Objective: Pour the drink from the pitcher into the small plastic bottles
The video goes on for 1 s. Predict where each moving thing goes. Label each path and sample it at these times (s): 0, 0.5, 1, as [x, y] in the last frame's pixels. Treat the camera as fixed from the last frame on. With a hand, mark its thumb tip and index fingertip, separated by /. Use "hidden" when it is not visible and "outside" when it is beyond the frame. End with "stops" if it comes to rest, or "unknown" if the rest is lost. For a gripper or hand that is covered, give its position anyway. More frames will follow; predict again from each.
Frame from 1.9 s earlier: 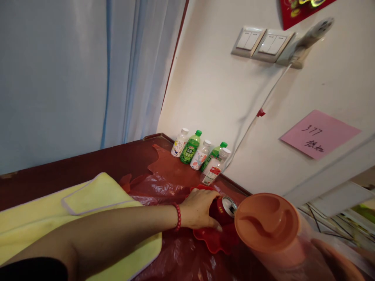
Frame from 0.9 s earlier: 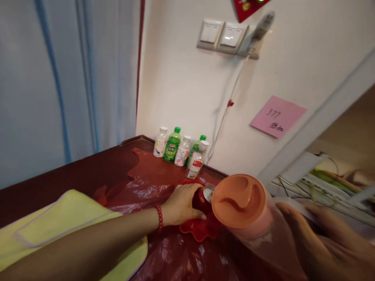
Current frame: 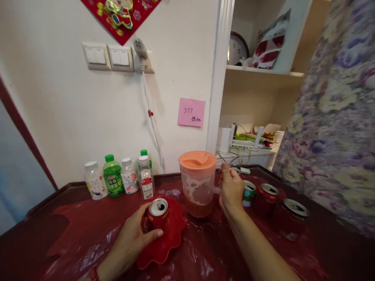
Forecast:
right hand: [225, 163]/[223, 174] [218, 171]/[215, 179] [225, 171]/[218, 176]

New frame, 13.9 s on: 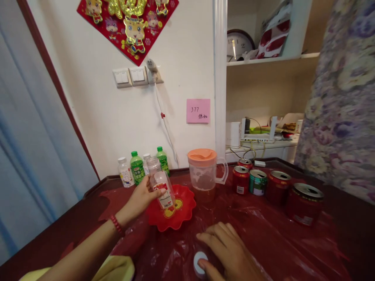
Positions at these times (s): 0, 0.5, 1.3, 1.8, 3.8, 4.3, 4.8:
clear pitcher with orange lid: [203, 175] [203, 175] [200, 175] [200, 177] hidden hidden [226, 185]
clear bottle with red and white label: [162, 187] [169, 188] [169, 191] [168, 193] [172, 186] [177, 188] [179, 193]
left hand: [166, 188]/[160, 174] [174, 188]/[168, 178] [172, 195]/[168, 182] [172, 198]/[168, 183] [171, 201]/[169, 178] [174, 205]/[172, 180] [176, 209]/[176, 182]
right hand: [206, 255]/[198, 239] [223, 204]/[216, 202] [220, 161]/[220, 164] [221, 166]/[219, 174] unknown

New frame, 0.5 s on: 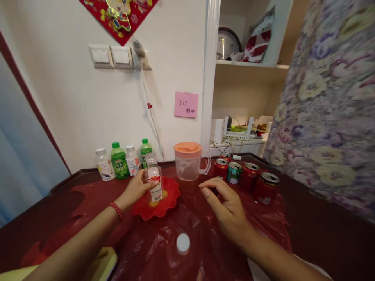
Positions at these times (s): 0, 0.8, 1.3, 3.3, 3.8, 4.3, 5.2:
clear pitcher with orange lid: [188, 166] [186, 167] [185, 169] hidden hidden [209, 175] hidden
clear bottle with red and white label: [154, 180] [155, 183] [153, 185] [158, 178] [162, 180] [165, 184] [169, 187]
left hand: [159, 180]/[153, 171] [158, 187]/[153, 175] [157, 190]/[153, 176] [156, 193]/[154, 171] [159, 196]/[158, 173] [162, 200]/[161, 175] [162, 202]/[165, 179]
right hand: [206, 190]/[200, 189] [204, 154]/[204, 157] [205, 159]/[203, 167] unknown

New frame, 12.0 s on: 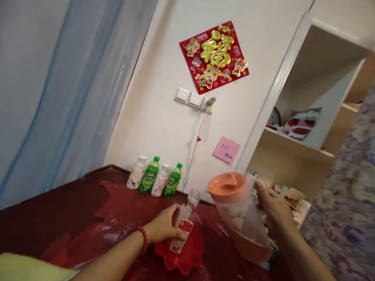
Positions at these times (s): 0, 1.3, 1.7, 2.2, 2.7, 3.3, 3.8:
clear pitcher with orange lid: [240, 216] [234, 206] [236, 204] stops
right hand: [255, 182]/[260, 199] [237, 171]/[250, 187] [235, 169]/[250, 183] stops

